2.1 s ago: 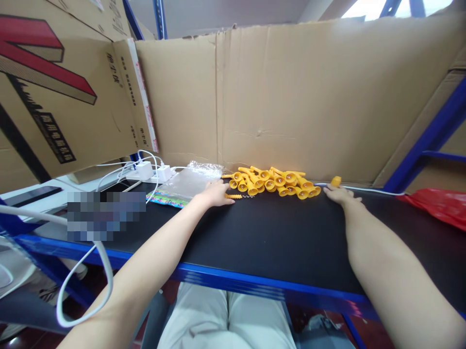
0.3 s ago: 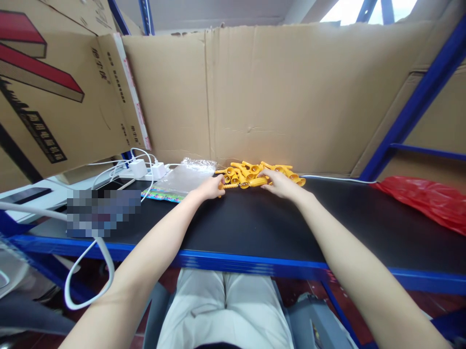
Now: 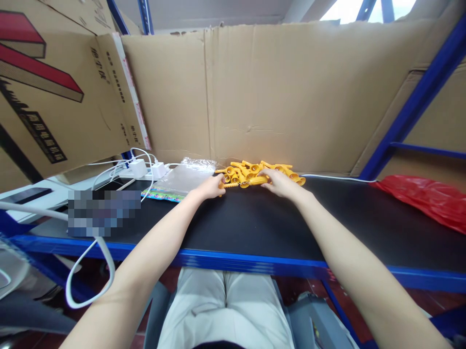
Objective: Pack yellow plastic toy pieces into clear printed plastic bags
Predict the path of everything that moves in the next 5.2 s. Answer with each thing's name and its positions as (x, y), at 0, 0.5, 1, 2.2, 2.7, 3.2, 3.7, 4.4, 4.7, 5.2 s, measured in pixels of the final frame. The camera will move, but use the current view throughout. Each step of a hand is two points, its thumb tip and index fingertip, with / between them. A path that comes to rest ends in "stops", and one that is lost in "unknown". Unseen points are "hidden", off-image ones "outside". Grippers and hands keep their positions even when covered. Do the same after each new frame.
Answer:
yellow plastic corkscrew sleeve: (257, 180) (253, 181) (249, 181) stops
left hand: (222, 191)/(225, 183) (229, 188)/(231, 183) stops
right hand: (263, 185)/(258, 178) (256, 184)/(253, 177) (255, 181)/(256, 178) (258, 178)/(261, 187) (254, 183)/(254, 182) (259, 171)/(256, 191) (255, 182)/(255, 184) (255, 181)/(256, 184) (257, 173)/(258, 191) (255, 178)/(255, 185)

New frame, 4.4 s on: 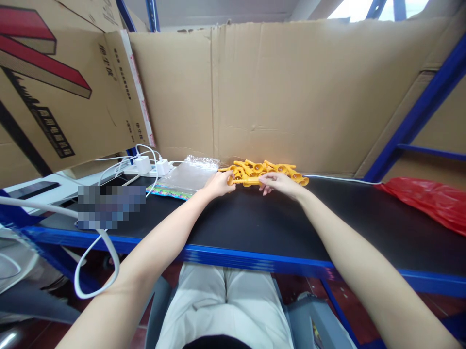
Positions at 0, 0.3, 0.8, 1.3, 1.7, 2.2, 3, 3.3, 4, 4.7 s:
yellow T-handle corkscrew: (237, 181) (238, 182) (238, 182) (239, 181) (279, 149) hidden hidden hidden hidden hidden
yellow plastic corkscrew sleeve: (252, 180) (254, 182) (252, 181) (255, 179) (297, 155) (296, 170) (291, 170) stops
left hand: (234, 186)/(234, 180) (235, 187)/(234, 181) (234, 186)/(234, 181) (239, 187)/(236, 177) (238, 185)/(238, 175) (237, 189)/(237, 186) (221, 168)/(214, 160) (176, 161)/(154, 148) (197, 161)/(182, 143) (211, 185)/(215, 179)
right hand: (258, 180)/(259, 183) (260, 172)/(261, 190) (259, 177)/(258, 184) (259, 173)/(256, 179) (304, 151)/(303, 157) (290, 171)/(296, 165) (283, 176)/(296, 160) (286, 175)/(298, 160) (286, 176)/(294, 162) (284, 177)/(288, 164)

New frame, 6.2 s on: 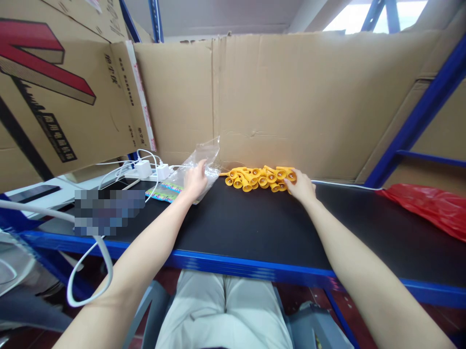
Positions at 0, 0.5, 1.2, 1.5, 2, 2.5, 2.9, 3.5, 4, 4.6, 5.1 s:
yellow T-handle corkscrew: hidden hidden (270, 158) (251, 188) (266, 204) (271, 206) (269, 205) (245, 209) (241, 202) (239, 187) (228, 199)
yellow plastic corkscrew sleeve: (291, 176) (292, 176) (291, 161) (271, 181) (287, 198) (293, 203) (291, 204) (268, 199) (261, 199) (262, 188) (249, 195)
clear plastic bag with printed header: (192, 170) (234, 184) (239, 192) (238, 196) (236, 198) (231, 196) (231, 198) (233, 203) (225, 203) (232, 195) (245, 196)
left hand: (204, 170)/(207, 161) (233, 196)/(240, 197) (239, 207)/(236, 196) (236, 209)/(234, 196) (236, 209)/(241, 199) (253, 204)/(264, 206) (252, 203)/(259, 207) (261, 199)/(267, 201) (204, 189)/(203, 183) (207, 175)/(214, 170) (225, 179)/(225, 172)
right hand: (286, 179)/(292, 170) (288, 176)/(292, 174) (296, 159)/(294, 157) (275, 177)/(275, 174) (286, 196)/(284, 193) (294, 210)/(290, 206) (291, 210)/(289, 208) (271, 206)/(266, 204) (262, 204)/(261, 201) (263, 195)/(261, 192) (252, 201)/(250, 200)

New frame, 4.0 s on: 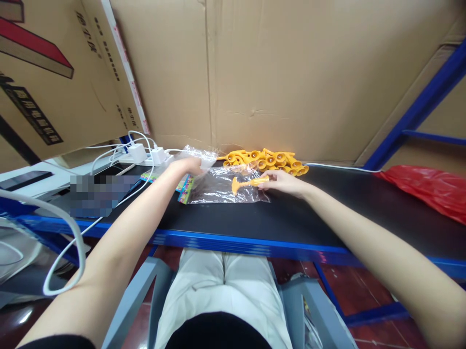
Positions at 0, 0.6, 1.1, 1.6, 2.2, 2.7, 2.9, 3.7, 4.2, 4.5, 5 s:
yellow T-handle corkscrew: (239, 185) (237, 170) (225, 182) (224, 182) (219, 186) (214, 192) (213, 194) hidden hidden hidden hidden
yellow plastic corkscrew sleeve: (259, 181) (260, 170) (247, 178) (246, 179) (239, 188) (235, 193) (233, 193) stops
clear plastic bag with printed header: (223, 186) (230, 177) (243, 179) (244, 179) (242, 182) stops
yellow corkscrew with sleeve: hidden hidden hidden hidden hidden hidden hidden hidden hidden (251, 157) (259, 148)
left hand: (201, 173)/(200, 167) (204, 158)/(211, 153) (223, 162)/(223, 155) (221, 169)/(225, 162) (221, 170)/(224, 165) (219, 168)/(217, 153) (228, 170)/(224, 156) (230, 171)/(224, 160) unknown
right hand: (260, 186)/(259, 183) (261, 177)/(260, 174) (250, 183)/(248, 182) (246, 184)/(244, 182) (247, 194)/(239, 186) (243, 193)/(235, 188) (242, 193)/(233, 187) (240, 188)/(236, 186) (258, 148)/(260, 144) (245, 156)/(249, 155) (259, 147)/(266, 147)

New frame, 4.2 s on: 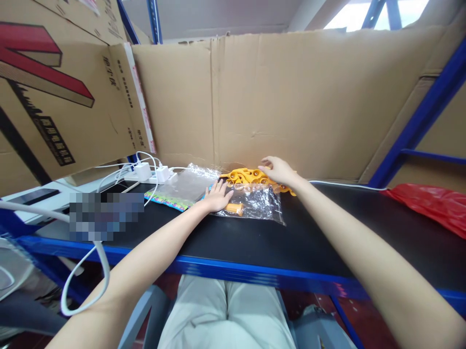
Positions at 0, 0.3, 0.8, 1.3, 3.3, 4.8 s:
yellow corkscrew with sleeve: hidden (253, 175) (261, 167) (290, 178) (237, 197) (237, 196)
right hand: (260, 167)/(261, 163) (247, 174)/(251, 173) (260, 166)/(268, 166) (303, 183)/(297, 177) (247, 203)/(248, 199) (230, 181)/(228, 172)

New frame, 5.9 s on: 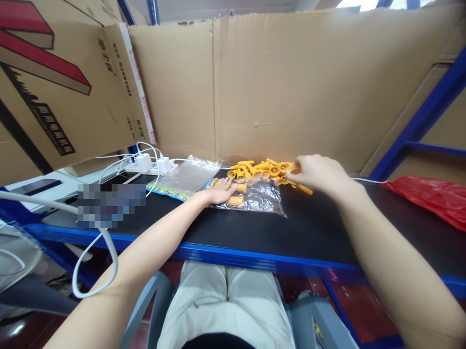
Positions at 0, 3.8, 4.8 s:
yellow corkscrew with sleeve: (299, 178) (251, 185) (242, 192)
left hand: (238, 186)/(233, 180) (243, 188)/(238, 178) (245, 200)/(244, 185)
right hand: (286, 175)/(295, 174) (259, 190)/(257, 186) (252, 196)/(251, 201)

